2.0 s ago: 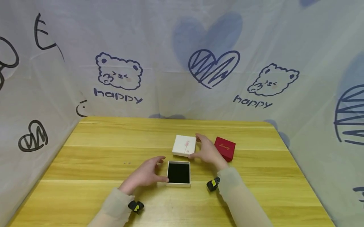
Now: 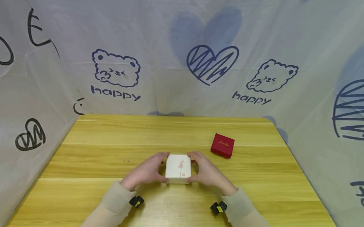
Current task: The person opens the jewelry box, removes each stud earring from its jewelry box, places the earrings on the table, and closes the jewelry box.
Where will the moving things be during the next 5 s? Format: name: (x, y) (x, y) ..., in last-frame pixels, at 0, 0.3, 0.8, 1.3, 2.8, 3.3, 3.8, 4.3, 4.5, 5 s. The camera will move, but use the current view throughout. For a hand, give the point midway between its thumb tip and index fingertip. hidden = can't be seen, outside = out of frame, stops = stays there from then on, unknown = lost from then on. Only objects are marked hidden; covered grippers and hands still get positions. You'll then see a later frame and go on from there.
white jewelry box lid with pink flower: (178, 167) (178, 168) (178, 168) (177, 170) (177, 170) (177, 170) (177, 170) (171, 165) (167, 161) (155, 153)
white jewelry box base with black insert: (177, 183) (177, 183) (177, 183) (177, 183) (177, 183) (177, 183) (178, 183) (171, 177) (166, 174) (153, 165)
left hand: (169, 163) (169, 164) (169, 164) (169, 166) (169, 162) (168, 164) (168, 165) (162, 159) (158, 156) (147, 148)
right hand: (184, 164) (184, 164) (183, 165) (183, 167) (183, 167) (184, 167) (183, 168) (178, 162) (174, 159) (163, 151)

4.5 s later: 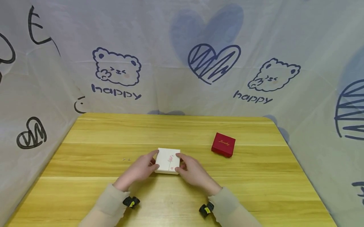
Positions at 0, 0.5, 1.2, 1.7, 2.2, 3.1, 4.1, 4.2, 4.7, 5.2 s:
white jewelry box lid with pink flower: (168, 160) (155, 152) (140, 143) (133, 142) (129, 142) stops
white jewelry box base with black insert: (167, 173) (154, 164) (139, 155) (132, 153) (128, 154) (128, 153) hidden hidden hidden hidden
left hand: (159, 155) (147, 147) (132, 141) (124, 140) (121, 141) (119, 137) (155, 140) (158, 141) (175, 146) (187, 149)
right hand: (175, 158) (163, 150) (151, 143) (143, 143) (140, 146) (147, 147) (188, 144) (193, 142) (213, 139) (222, 141)

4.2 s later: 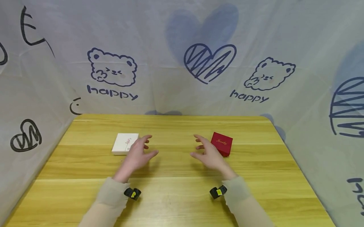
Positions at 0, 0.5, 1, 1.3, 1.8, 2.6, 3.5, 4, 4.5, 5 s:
red jewelry box lid with gold lettering: (222, 143) (222, 143) (222, 143) (222, 143) (221, 144) (211, 148) (196, 155) (186, 159) (180, 164) (178, 165)
red jewelry box base with black insert: (224, 154) (224, 154) (224, 154) (224, 154) (216, 153) (208, 158) (195, 166) (186, 172) (179, 177) (177, 179)
left hand: (155, 142) (173, 146) (184, 149) (188, 150) (193, 148) (199, 147) (188, 151) (179, 156) (173, 160) (170, 163)
right hand: (190, 142) (211, 139) (220, 140) (220, 141) (221, 141) (211, 145) (197, 152) (188, 156) (182, 161) (179, 162)

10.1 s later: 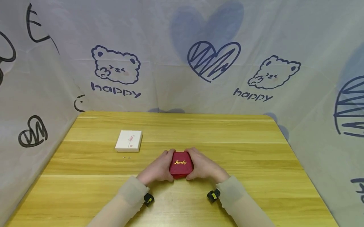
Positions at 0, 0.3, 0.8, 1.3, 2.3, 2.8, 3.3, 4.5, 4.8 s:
red jewelry box lid with gold lettering: (181, 163) (181, 163) (181, 163) (182, 164) (181, 163) (181, 161) (182, 162) (192, 154) (202, 149)
red jewelry box base with black insert: (180, 177) (180, 176) (181, 176) (181, 177) (181, 176) (181, 174) (181, 176) (182, 167) (183, 166)
right hand: (183, 162) (184, 162) (184, 163) (184, 163) (184, 162) (184, 160) (184, 162) (194, 153) (203, 149)

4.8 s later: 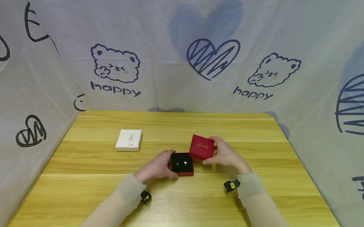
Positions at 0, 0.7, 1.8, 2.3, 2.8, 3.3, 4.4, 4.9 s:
red jewelry box lid with gold lettering: (202, 147) (219, 143) (221, 139) stops
right hand: (203, 147) (219, 144) (221, 139) (219, 138) (199, 145) (187, 157) (184, 160) (184, 161)

